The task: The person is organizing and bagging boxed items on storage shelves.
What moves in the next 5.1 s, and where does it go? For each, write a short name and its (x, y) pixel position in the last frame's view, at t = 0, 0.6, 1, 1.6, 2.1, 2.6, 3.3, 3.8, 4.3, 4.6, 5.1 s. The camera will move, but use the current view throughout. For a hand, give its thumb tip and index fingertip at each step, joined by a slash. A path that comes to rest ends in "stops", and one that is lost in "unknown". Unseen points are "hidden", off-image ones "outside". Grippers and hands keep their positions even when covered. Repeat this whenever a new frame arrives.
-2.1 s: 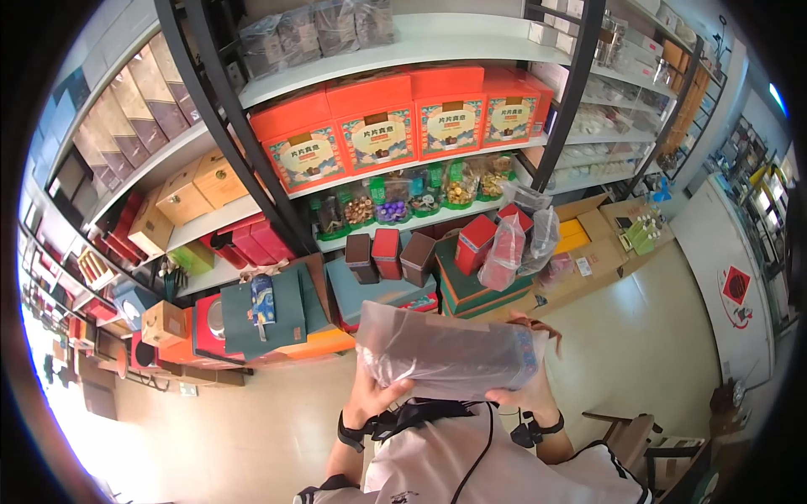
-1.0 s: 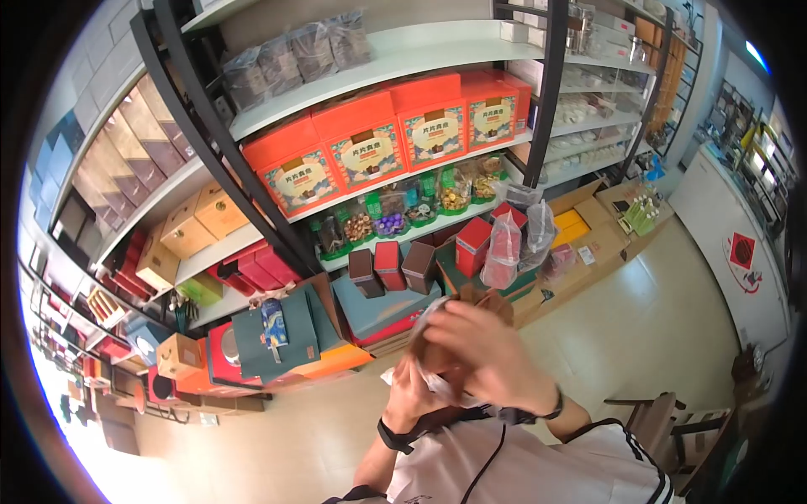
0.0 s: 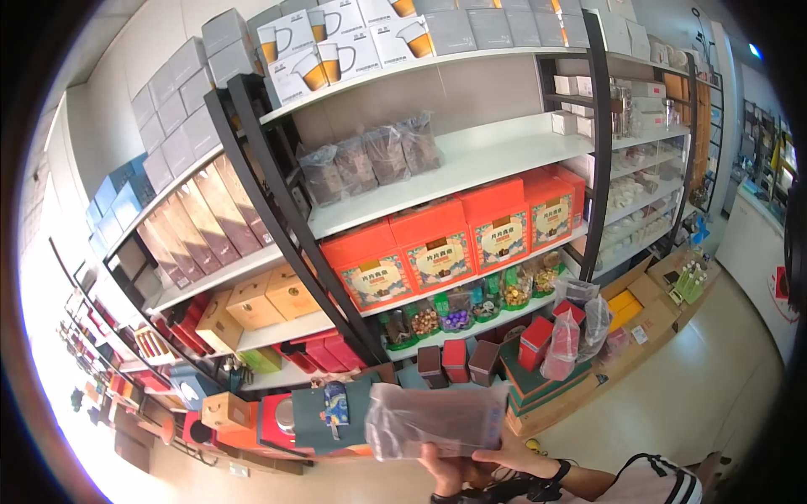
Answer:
brown tin in clear plastic bag: (435, 421) (513, 181) (489, 127) (467, 131) (446, 135) stops
brown tin in clear plastic bag: (595, 328) (595, 328) (595, 328) (595, 328) (595, 328) (595, 328) (595, 328) (595, 328) (595, 317) (599, 316) (628, 333)
brown cloth: (477, 471) (549, 213) (504, 133) (486, 134) (472, 154) (533, 228) (606, 347) (612, 363) (621, 359) (626, 357) (635, 353)
left hand: (421, 446)/(425, 417) (495, 420)/(482, 394) (485, 422)/(483, 414) (499, 431)/(490, 422) (497, 413)/(484, 404) unknown
right hand: (470, 457)/(470, 420) (535, 180)/(544, 148) (487, 112)/(497, 96) (467, 120)/(470, 105) (461, 144)/(467, 140) unknown

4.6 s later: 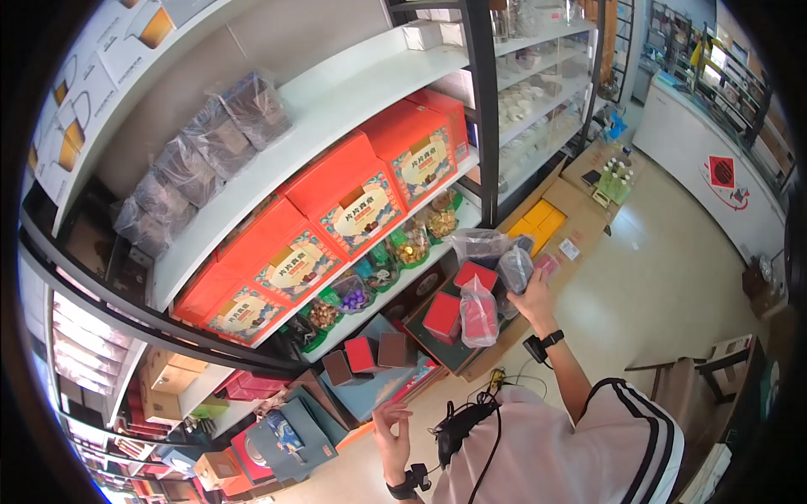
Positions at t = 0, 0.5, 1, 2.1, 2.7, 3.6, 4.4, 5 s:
brown tin in clear plastic bag: (516, 270) (558, 293) (475, 377) (372, 424) (351, 418) (334, 399) (378, 404) (361, 424)
brown cloth: (561, 328) (571, 322) hidden (329, 411) (330, 381) (358, 492) (368, 335) (388, 391)
left hand: (403, 413)/(393, 403) (423, 403)/(395, 376) (455, 432)/(406, 359) (406, 449)/(352, 443) (364, 445)/(342, 428) (378, 458)/(355, 441) (350, 455)/(353, 422) (345, 466)/(328, 437)
right hand: (510, 290)/(534, 273) (571, 297)/(586, 291) (533, 382)/(521, 318) (373, 433)/(348, 427) (365, 416)/(340, 400) (372, 473)/(359, 477) (389, 364)/(379, 339) (403, 437)/(380, 387)

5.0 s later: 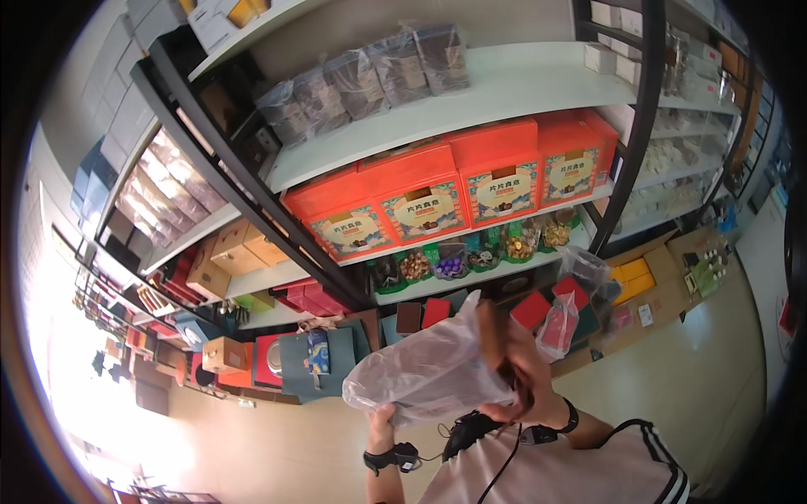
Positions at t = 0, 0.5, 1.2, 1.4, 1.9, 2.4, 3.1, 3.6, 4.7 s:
brown tin in clear plastic bag: (426, 372) (476, 323) (448, 362) (433, 358) (385, 346) (519, 312) (540, 45) (497, 51) (484, 52)
brown cloth: (496, 343) (475, 332) (446, 316) (428, 319) (468, 322) (520, 383) (565, 65) (523, 52) (621, 293)
left hand: (391, 403)/(384, 371) (409, 398)/(378, 320) (460, 372)/(436, 336) (451, 371)/(415, 334) (365, 369)/(349, 332) (501, 365)/(497, 337) (444, 385)/(444, 366) (454, 400)/(447, 383) (529, 352)/(526, 338)
right hand: (481, 393)/(493, 335) (525, 333)/(507, 307) (471, 373)/(457, 342) (448, 375)/(431, 333) (481, 339)/(473, 325) (562, 347)/(565, 318) (545, 28)/(567, 16) (500, 30)/(501, 14) (603, 275)/(608, 245)

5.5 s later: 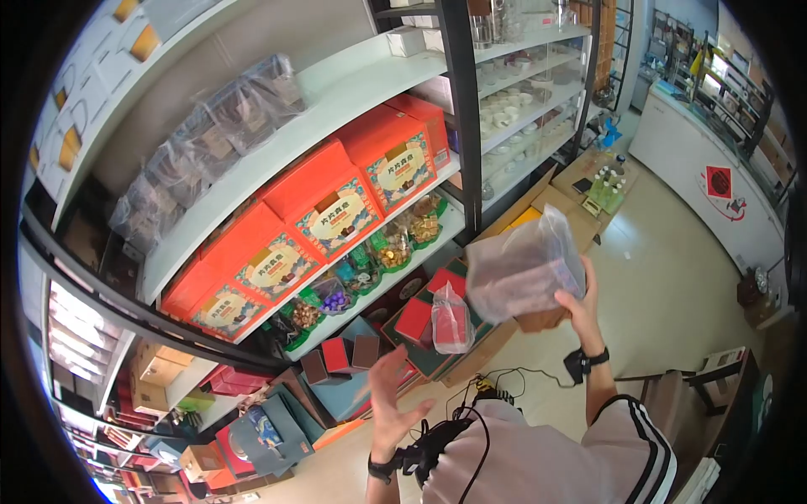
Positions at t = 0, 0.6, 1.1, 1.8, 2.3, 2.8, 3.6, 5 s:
brown tin in clear plastic bag: (525, 268) (381, 442) (348, 458) (357, 458) (340, 464) (363, 452) (364, 445) (399, 492)
brown cloth: (542, 318) (468, 462) outside outside (331, 492) outside hidden hidden
left hand: (434, 396)/(392, 352) (379, 490)/(340, 468) outside/(312, 502) outside/(321, 488) outside/(331, 483) (327, 500)/(348, 494) (321, 487)/(338, 459) outside/(326, 491)
right hand: (556, 291)/(568, 254) (445, 468)/(440, 438) outside outside outside outside (377, 490)/(361, 465) (405, 494)/(409, 456)

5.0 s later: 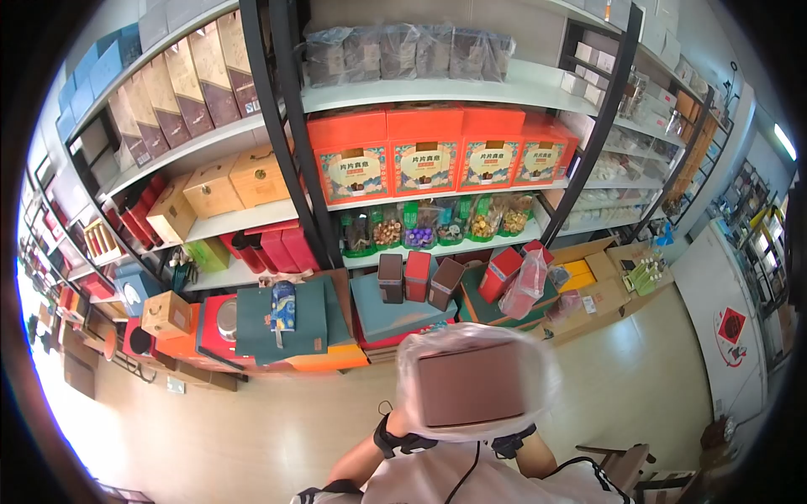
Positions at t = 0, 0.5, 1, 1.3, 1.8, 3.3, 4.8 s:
brown tin in clear plastic bag: (474, 382) (460, 360) (441, 350) (419, 327) (539, 274) (541, 222) (531, 60)
brown cloth: hidden (516, 326) (430, 386) (489, 359) (529, 331) (587, 240) (536, 80)
left hand: (464, 400)/(431, 337) (445, 373)/(425, 335) (432, 369)/(414, 336) (395, 339)/(391, 315) (484, 315)/(466, 279) (537, 244)/(516, 236) (526, 281)/(515, 272)
right hand: (487, 380)/(498, 346) (517, 377)/(520, 334) (470, 408)/(452, 402) (484, 368)/(487, 342) (570, 306)/(566, 275) (585, 238)/(575, 213) (523, 67)/(529, 56)

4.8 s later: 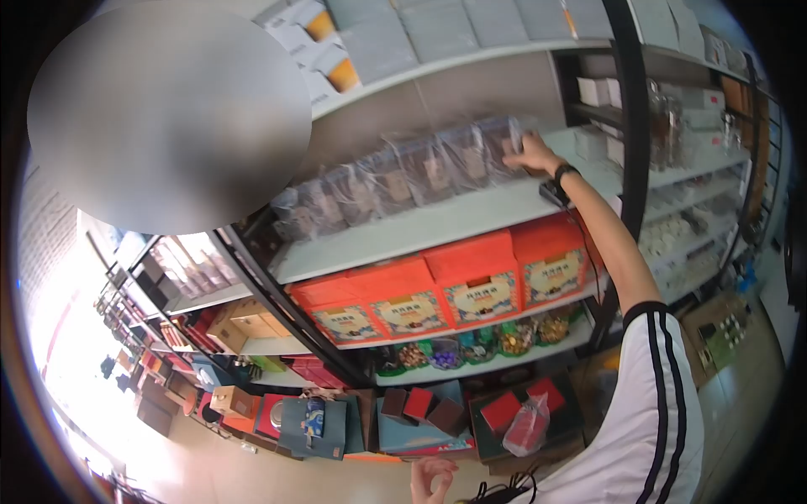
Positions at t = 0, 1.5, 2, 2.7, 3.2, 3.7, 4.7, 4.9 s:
brown tin in clear plastic bag: (504, 149) hidden hidden (346, 379) stops
brown tin in clear plastic bag: hidden (607, 389) (620, 368) outside outside outside outside outside
brown cloth: (533, 164) hidden hidden outside outside outside outside outside
left hand: (447, 473)/(439, 461) (467, 467)/(464, 458) (450, 465)/(448, 458) outside/(428, 490) outside outside outside outside
right hand: (508, 154)/(517, 131) (609, 379)/(608, 375) (627, 377)/(630, 354) outside outside outside outside outside

